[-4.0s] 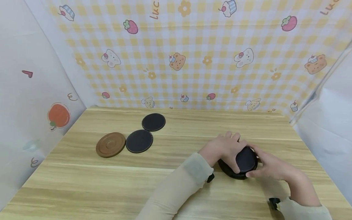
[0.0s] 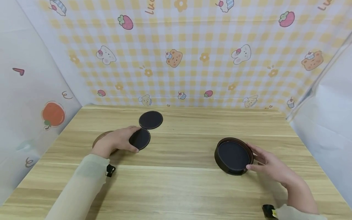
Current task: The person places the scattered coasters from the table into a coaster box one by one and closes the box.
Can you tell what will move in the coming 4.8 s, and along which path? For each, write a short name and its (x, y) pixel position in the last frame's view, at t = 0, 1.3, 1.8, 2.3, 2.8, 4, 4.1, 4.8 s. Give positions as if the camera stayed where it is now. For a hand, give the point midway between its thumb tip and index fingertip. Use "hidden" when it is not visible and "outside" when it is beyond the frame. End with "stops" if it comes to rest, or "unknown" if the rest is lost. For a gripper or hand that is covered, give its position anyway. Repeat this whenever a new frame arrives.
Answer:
black round coaster: (137, 139) (141, 139) (148, 140) (155, 140) (166, 140) (197, 141) (201, 142) (223, 147)
left hand: (137, 140) (141, 140) (147, 141) (155, 141) (165, 142) (197, 143) (200, 144) (221, 151)

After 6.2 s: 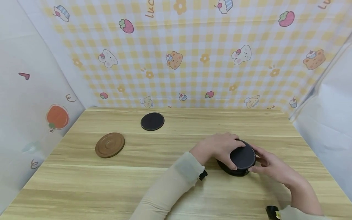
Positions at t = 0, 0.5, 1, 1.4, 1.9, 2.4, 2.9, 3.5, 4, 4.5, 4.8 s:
left hand: (242, 159) (241, 158) (230, 152) (207, 145) (183, 138) (159, 130) (153, 126) (153, 123) (155, 122) (154, 125) (155, 127)

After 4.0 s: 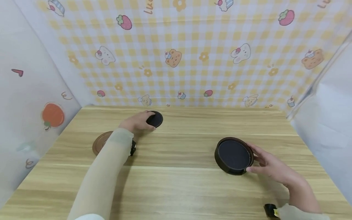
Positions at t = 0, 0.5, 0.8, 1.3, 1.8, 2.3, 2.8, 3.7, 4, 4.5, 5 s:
black round coaster: (152, 119) (152, 123) (154, 125) (154, 126) (161, 129) (168, 132) (179, 135) (199, 147) (205, 151) (217, 150) (232, 152)
left hand: (153, 121) (152, 124) (153, 126) (154, 127) (161, 131) (168, 134) (178, 137) (199, 150) (206, 155) (218, 155) (232, 156)

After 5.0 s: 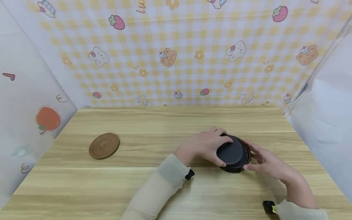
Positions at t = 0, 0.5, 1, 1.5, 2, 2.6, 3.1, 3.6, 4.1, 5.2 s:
black round coaster: (229, 150) (236, 151) (236, 151) (232, 152) stops
brown round lid: (104, 146) (104, 146) (104, 146) (104, 146) (104, 146) (104, 146) (104, 146) (103, 146) (104, 146) (110, 150)
left hand: (229, 155) (237, 156) (236, 156) (219, 150) (168, 139) (123, 136) (104, 143) (105, 148) (106, 148) (112, 152)

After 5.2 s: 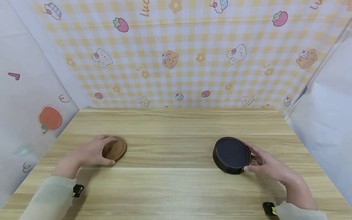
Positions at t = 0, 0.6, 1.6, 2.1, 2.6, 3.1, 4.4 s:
brown round lid: (113, 149) (124, 149) (156, 149) (173, 150) (192, 151) (210, 151) (238, 153)
left hand: (114, 152) (124, 152) (155, 153) (172, 154) (192, 156) (210, 156) (238, 158)

